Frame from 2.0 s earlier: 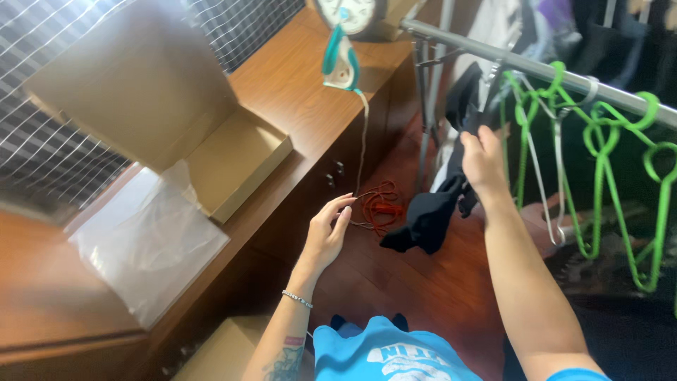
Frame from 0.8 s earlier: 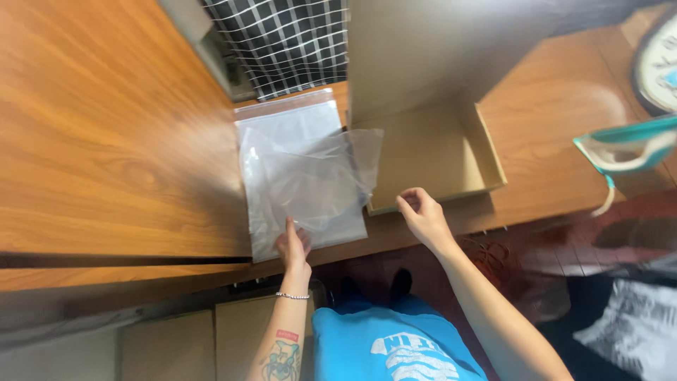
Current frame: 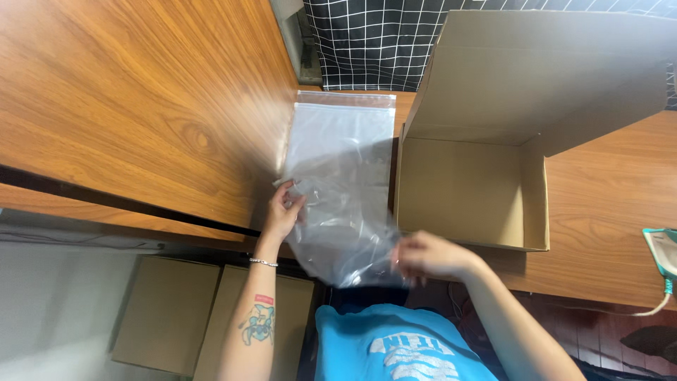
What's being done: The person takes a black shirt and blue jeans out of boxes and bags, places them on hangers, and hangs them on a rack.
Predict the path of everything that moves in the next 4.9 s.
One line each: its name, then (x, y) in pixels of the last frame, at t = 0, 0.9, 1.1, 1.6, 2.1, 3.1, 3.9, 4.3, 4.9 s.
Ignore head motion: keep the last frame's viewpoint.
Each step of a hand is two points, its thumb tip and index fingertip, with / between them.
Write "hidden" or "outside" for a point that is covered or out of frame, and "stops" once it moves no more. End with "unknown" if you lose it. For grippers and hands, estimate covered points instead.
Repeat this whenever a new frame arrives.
clear plastic bag: (341, 228) (331, 214) (335, 207) (345, 183) (339, 175) stops
brown cardboard box: (471, 185) (471, 185) (471, 185) (471, 185) (471, 185) (471, 185) (471, 185) (483, 171) (471, 175)
left hand: (301, 195)/(291, 180) (293, 209)/(292, 208) (296, 183)/(297, 185) (303, 150)/(295, 142) (367, 225)/(359, 198) (326, 221)/(309, 200) (417, 111)/(406, 84) (460, 44)/(452, 24) (442, 159)/(443, 140)
right hand: (392, 259)/(396, 270) (379, 165)/(394, 165) (368, 146)/(381, 118) (371, 215)/(371, 190) (370, 158)/(374, 137) (353, 214)/(360, 192) (577, 169)/(580, 149) outside (592, 197)/(592, 183)

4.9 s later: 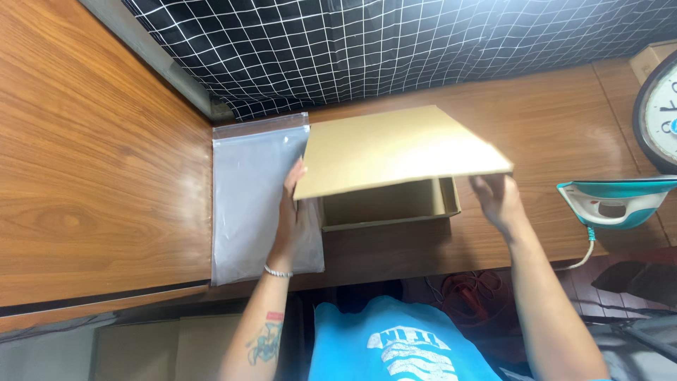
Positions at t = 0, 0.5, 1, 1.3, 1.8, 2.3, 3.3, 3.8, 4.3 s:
brown cardboard box: (386, 175) (381, 174) (389, 172) (404, 171) (397, 170) (397, 167) (408, 160) (371, 179) (287, 317)
left hand: (300, 190)/(304, 169) (316, 255)/(321, 214) (312, 226)/(322, 191) (300, 168)/(305, 148) (294, 159)/(300, 139) (308, 180)/(306, 152) (310, 214)/(298, 182) (300, 252)/(281, 228) outside
right hand: (477, 177)/(474, 164) (456, 240)/(443, 198) (480, 212)/(465, 180) (529, 161)/(502, 137) (520, 143)/(505, 117) (504, 157)/(488, 140) (546, 167)/(540, 164) (458, 203)/(446, 175) (326, 309)/(327, 273)

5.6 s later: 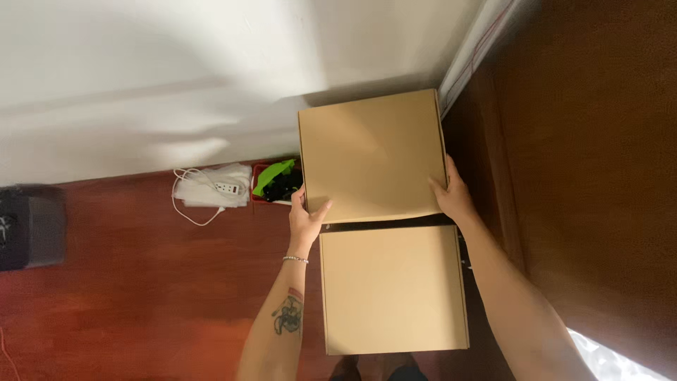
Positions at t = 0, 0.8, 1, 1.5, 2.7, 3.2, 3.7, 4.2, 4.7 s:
brown cardboard box: (372, 159) (394, 139) stops
brown cardboard box: (394, 289) (390, 284) (390, 282) (388, 339) outside outside outside outside outside
left hand: (332, 202)/(305, 190) (336, 274)/(310, 251) (347, 303)/(319, 277) (332, 379)/(301, 334) outside outside outside outside outside
right hand: (428, 180)/(445, 156) (447, 253)/(463, 235) (441, 285)/(462, 274) (459, 370)/(490, 344) outside outside outside outside outside

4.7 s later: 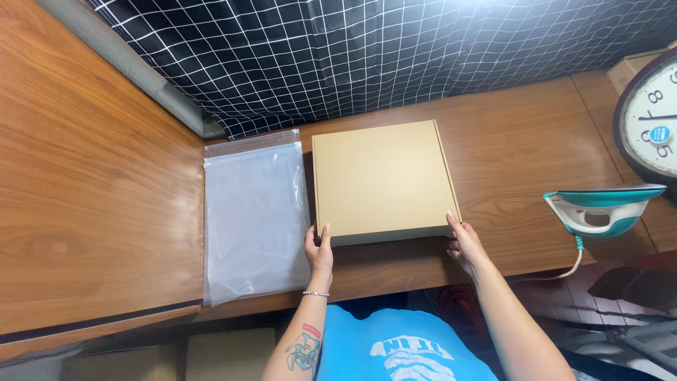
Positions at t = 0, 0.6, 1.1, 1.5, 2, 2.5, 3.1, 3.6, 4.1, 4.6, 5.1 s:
clear plastic bag: hidden hidden hidden (379, 192) (379, 192) (379, 192) (373, 191) (375, 186) (395, 164) (379, 199) (381, 209)
blue jeans: hidden hidden hidden (372, 192) (372, 192) (372, 192) (367, 192) (365, 190) (378, 180) (369, 222) (365, 231)
left hand: (329, 225)/(320, 221) (363, 271)/(323, 228) (312, 239)/(318, 217) (309, 155)/(301, 147) (289, 52)/(270, 54) (292, 96)/(266, 88) (340, 222)/(333, 212) (364, 202)/(365, 196) (422, 203)/(410, 156) (323, 219)/(325, 208) (333, 205)/(336, 204)
right hand: (447, 213)/(452, 226) (452, 228)/(457, 248) (474, 208)/(469, 213) (447, 218)/(447, 196) (453, 227)/(446, 202) (442, 212)/(444, 195) (396, 193)/(406, 191) (418, 160)/(419, 164) (407, 152)/(409, 162) (398, 150)/(401, 169) (382, 174)/(391, 165)

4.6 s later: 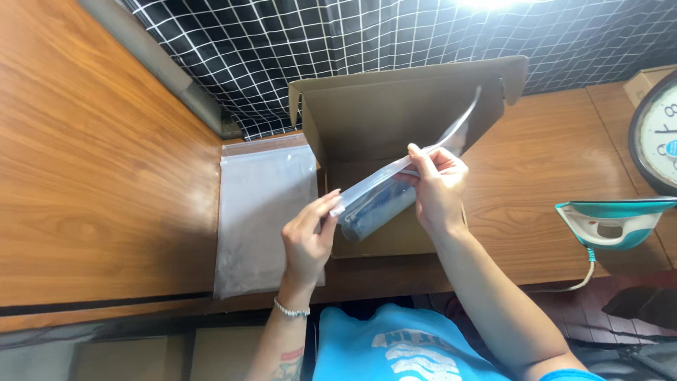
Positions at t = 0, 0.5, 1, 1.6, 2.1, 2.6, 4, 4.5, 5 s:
clear plastic bag: (391, 188) (394, 197) (408, 227) (398, 214) (405, 208) (401, 221) (386, 239) (382, 240) (381, 240)
blue jeans: (381, 208) (377, 216) (385, 233) (390, 222) (395, 214) (396, 226) (391, 233) (388, 230) (392, 237)
left hand: (336, 208)/(339, 198) (346, 196)/(349, 196) (354, 202)/(357, 207) (335, 190)/(346, 204) (315, 187)/(326, 197) (327, 191)/(338, 201) (392, 289)/(400, 234) (391, 272)/(404, 237) (403, 278)/(399, 237)
right hand: (410, 146)/(413, 165) (394, 167)/(403, 159) (356, 197)/(356, 197) (418, 197)/(414, 194) (503, 189)/(505, 191) (427, 200)/(426, 186) (401, 199)/(397, 195) (396, 204)/(391, 202) (389, 210)/(388, 209)

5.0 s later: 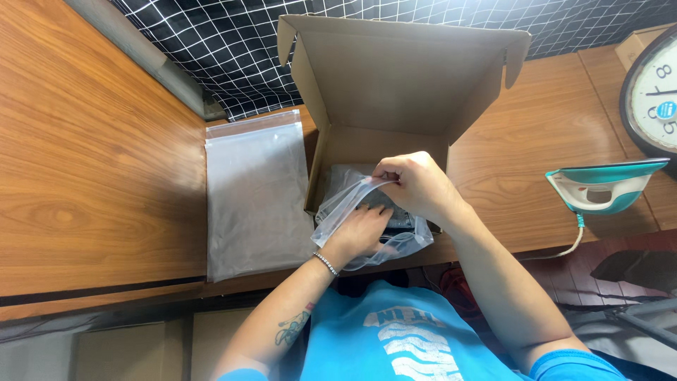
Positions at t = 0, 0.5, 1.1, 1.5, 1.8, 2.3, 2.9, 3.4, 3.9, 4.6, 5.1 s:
clear plastic bag: (370, 215) (370, 213) (339, 162) (380, 165) (382, 158) (374, 190) (329, 185) stops
blue jeans: (381, 212) (380, 213) (364, 177) (321, 144) (257, 138) (210, 154) (401, 167) (420, 188) (417, 250) outside outside
left hand: (394, 253)/(390, 213) (373, 217)/(377, 214) (356, 170)/(345, 169) (289, 149)/(286, 148) (203, 120)/(202, 133) (112, 138)/(120, 129) (418, 209)/(414, 193) (406, 227)/(413, 205) (352, 276)/(366, 257) outside outside
right hand: (378, 184)/(377, 183) (382, 182)/(378, 179) (415, 198)/(422, 163) (436, 181)/(445, 176) (459, 178)/(462, 175) (441, 182)/(450, 178) (432, 171)/(377, 176) (438, 179)/(391, 175) (440, 235)/(408, 218) outside/(401, 351) outside

